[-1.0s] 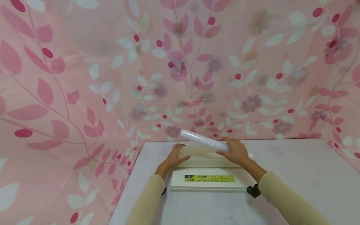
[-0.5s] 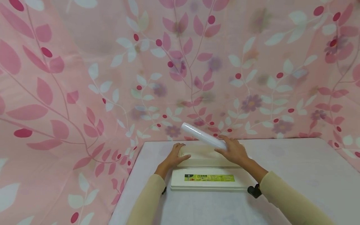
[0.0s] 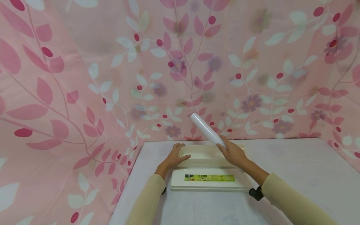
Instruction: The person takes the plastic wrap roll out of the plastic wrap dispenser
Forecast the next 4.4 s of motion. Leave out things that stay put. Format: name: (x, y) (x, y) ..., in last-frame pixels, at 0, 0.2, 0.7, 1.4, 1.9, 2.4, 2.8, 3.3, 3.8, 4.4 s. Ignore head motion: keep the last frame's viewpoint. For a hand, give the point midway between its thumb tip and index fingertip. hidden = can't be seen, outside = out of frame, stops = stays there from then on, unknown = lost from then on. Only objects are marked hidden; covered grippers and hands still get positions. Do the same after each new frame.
white plastic wrap roll: (219, 143) (223, 143) (231, 144) (238, 143) (242, 144) (249, 146) (252, 148) (256, 152) (259, 159) (260, 165)
right hand: (218, 141) (221, 140) (227, 141) (237, 140) (242, 141) (248, 142) (250, 144) (255, 148) (259, 154) (260, 159)

